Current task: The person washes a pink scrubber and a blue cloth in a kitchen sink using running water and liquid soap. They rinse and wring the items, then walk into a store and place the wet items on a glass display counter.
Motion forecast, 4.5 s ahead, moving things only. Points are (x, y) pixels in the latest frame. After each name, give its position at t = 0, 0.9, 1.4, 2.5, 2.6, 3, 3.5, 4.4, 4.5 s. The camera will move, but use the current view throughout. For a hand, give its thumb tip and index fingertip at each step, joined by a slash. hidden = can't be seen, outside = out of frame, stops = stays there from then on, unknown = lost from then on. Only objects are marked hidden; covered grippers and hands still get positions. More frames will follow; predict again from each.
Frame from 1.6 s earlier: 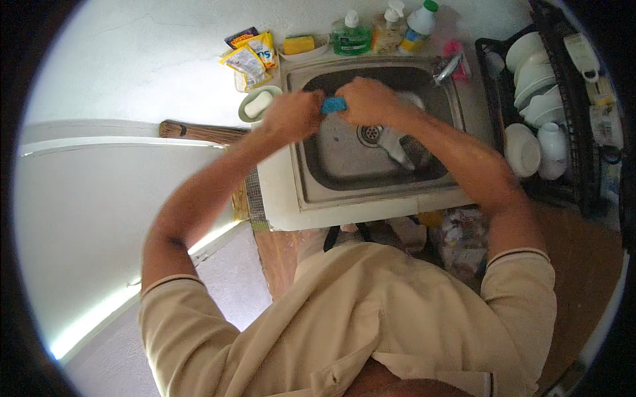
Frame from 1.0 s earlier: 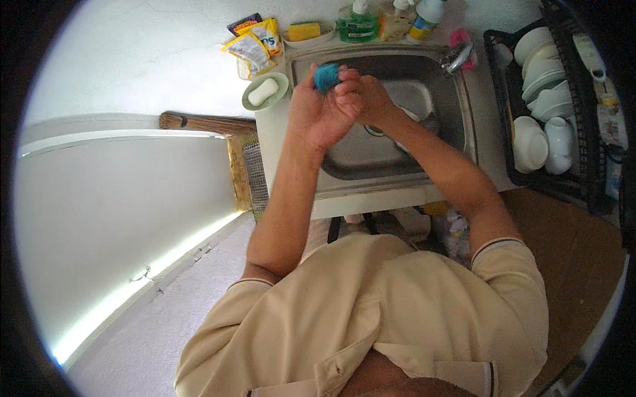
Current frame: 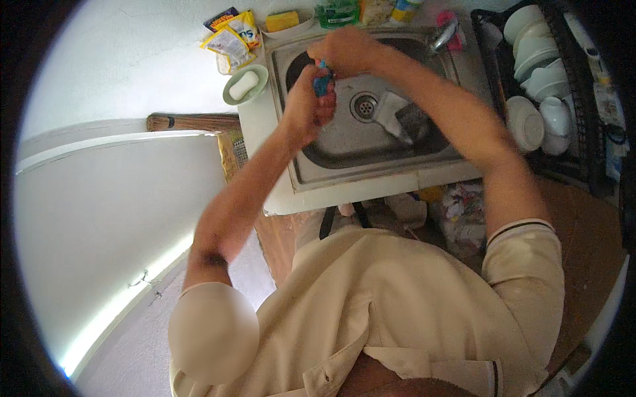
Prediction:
blue cloth: (322, 79) (317, 89) (352, 134) (350, 151) (348, 157) (353, 142) (301, 104) (335, 135) (332, 123)
grey fuzzy cloth: (401, 117) (400, 116) (390, 117) (408, 125) (405, 120) (380, 97) (356, 99) (374, 111) (377, 102)
left hand: (326, 74)/(328, 91) (307, 98)/(314, 112) (339, 108)/(330, 123) (339, 126)/(336, 125) (340, 130)/(336, 131) (354, 106)/(347, 98) (334, 75)/(332, 76) (343, 75)/(353, 64) (335, 59)/(341, 46)
right hand: (325, 73)/(323, 60) (419, 118)/(418, 94) (395, 117)/(385, 112) (403, 114)/(388, 101) (400, 109)/(391, 93) (410, 96)/(400, 93) (376, 91)/(366, 71) (385, 136)/(372, 120) (385, 129)/(375, 112)

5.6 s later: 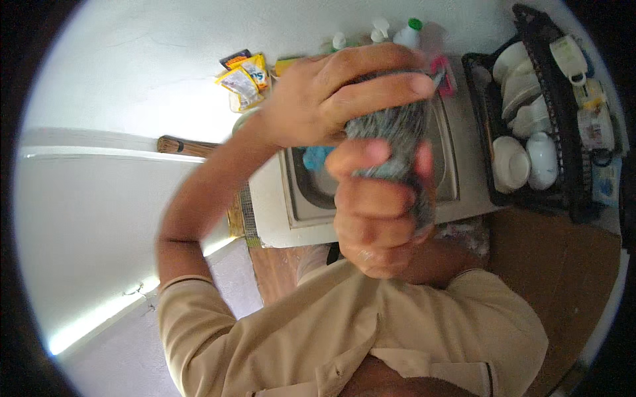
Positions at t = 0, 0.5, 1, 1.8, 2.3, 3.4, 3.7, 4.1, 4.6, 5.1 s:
blue cloth: (317, 158) (361, 66) (322, 163) (311, 166) (339, 177) (340, 261) (359, 333) (300, 393) outside outside
grey fuzzy cloth: (393, 139) (358, 135) (340, 124) (354, 97) (379, 146) (369, 259) (333, 322) (302, 388) outside outside
left hand: (382, 118)/(415, 93) (332, 124)/(346, 106) (336, 141)/(337, 138) (333, 137)/(313, 119) (309, 153)/(335, 154) (368, 267)/(389, 239) (346, 325)/(368, 310) outside/(322, 393) outside outside
right hand: (424, 149)/(380, 153) (343, 146)/(346, 161) (348, 126)/(333, 109) (377, 109)/(359, 69) (373, 172)/(389, 146) (389, 262)/(386, 233) (340, 343)/(353, 332) outside outside outside

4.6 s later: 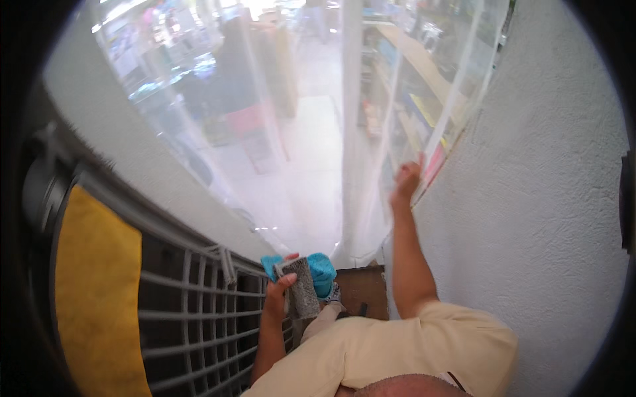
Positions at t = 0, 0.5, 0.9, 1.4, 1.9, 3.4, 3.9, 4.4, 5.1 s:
blue cloth: (316, 273) (304, 29) (236, 67) (312, 75) (313, 44) outside hidden hidden (294, 16)
grey fuzzy cloth: (299, 288) (285, 53) (234, 80) (321, 80) (320, 49) outside hidden hidden (294, 16)
sheer white curtain: (308, 119) (212, 74) (275, 149) hidden hidden hidden hidden hidden hidden
left hand: (293, 276)/(295, 257) (312, 40)/(315, 37) (247, 62)/(244, 66) (317, 75)/(311, 82) (313, 41)/(310, 53) outside unknown
right hand: (400, 161)/(408, 151) (337, 153)/(327, 148) (329, 119)/(321, 121) (316, 68)/(315, 72) (322, 40)/(322, 42) unknown

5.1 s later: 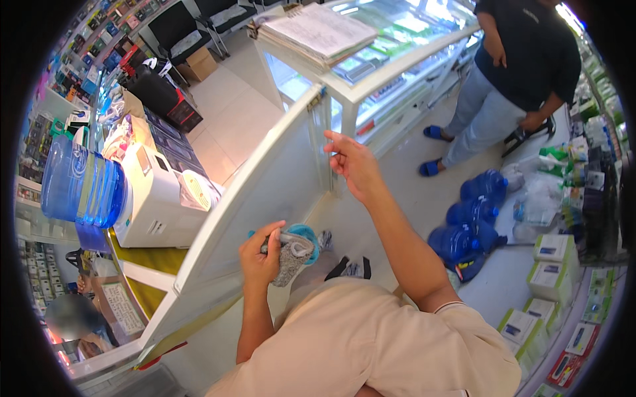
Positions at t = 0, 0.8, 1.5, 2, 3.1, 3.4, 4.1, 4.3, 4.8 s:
blue cloth: (303, 241) (314, 165) (231, 90) (204, 82) (225, 17) (235, 17) (227, 19) (238, 20) (283, 21)
grey fuzzy cloth: (289, 258) (298, 163) (220, 91) (191, 87) (208, 37) (219, 28) (212, 29) (223, 27) (266, 21)
white swinging counter gate: (260, 203) (225, 180) (168, 148) hidden hidden (189, 85) stops
left hand: (279, 234)/(282, 226) (297, 135)/(294, 135) (208, 86)/(218, 88) (184, 85)/(192, 86) (213, 22)/(221, 24) (226, 14)/(231, 18) (221, 15)/(224, 19) (233, 16)/(236, 20) (277, 15)/(280, 19)
right hand: (337, 139)/(327, 143) (249, 89)/(254, 97) (174, 110)/(181, 111) (138, 91)/(138, 94) (206, 6)/(217, 7) outside (246, 16)/(249, 20) (252, 13)/(256, 17) (197, 43)/(203, 48)

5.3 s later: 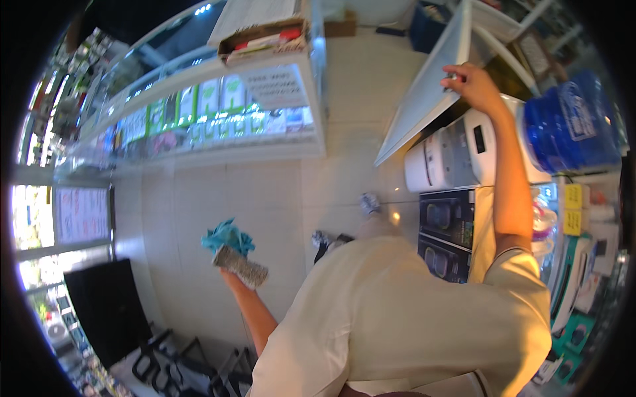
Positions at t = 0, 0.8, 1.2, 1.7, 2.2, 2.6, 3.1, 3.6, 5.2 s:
blue cloth: (229, 239) (259, 245) (242, 221) (252, 206) (344, 191) (355, 192) (339, 205) (348, 213) (229, 208)
grey fuzzy cloth: (240, 267) (285, 264) (269, 239) (278, 215) (366, 190) (374, 188) (359, 197) (364, 199) (293, 219)
white swinging counter gate: (429, 89) (396, 48) (382, 37) (380, 15) (363, 20) (354, 25) (349, 30) (343, 31) (353, 4)
left hand: (222, 256)/(226, 250) (257, 256)/(260, 251) (242, 235)/(244, 230) (253, 218)/(252, 210) (341, 197)/(342, 189) (352, 200)/(352, 186) (341, 212)/(338, 201) (351, 216)/(346, 206) (249, 211)/(223, 215)
right hand: (444, 81)/(446, 71) (337, 14)/(346, 13) outside outside/(323, 5) (320, 3)/(325, 8) (316, 6)/(320, 12) (314, 9)/(316, 14) (316, 9)/(314, 13) (212, 206)/(202, 212)

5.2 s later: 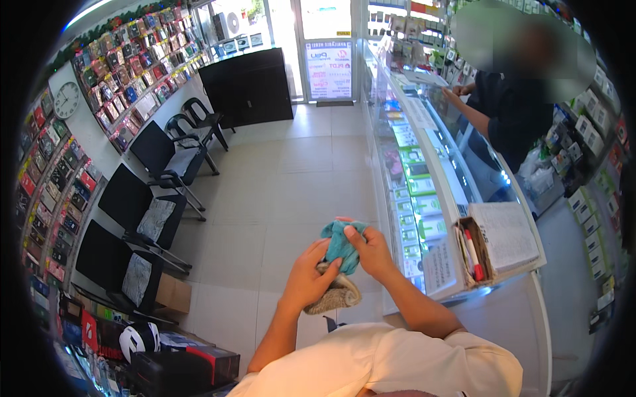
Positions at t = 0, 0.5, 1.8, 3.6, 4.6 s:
blue cloth: (343, 245) (276, 203) (313, 84) (346, 65) (338, 51)
grey fuzzy cloth: (334, 294) (263, 235) (297, 90) (351, 64) (344, 49)
left hand: (340, 261)/(338, 241) (261, 211)/(262, 204) (307, 82)/(306, 83) (346, 44)/(345, 45) (357, 47)/(356, 45)
right hand: (344, 233)/(339, 221) (290, 178)/(287, 180) (312, 81)/(314, 84) (353, 64)/(354, 64) (339, 50)/(344, 50)

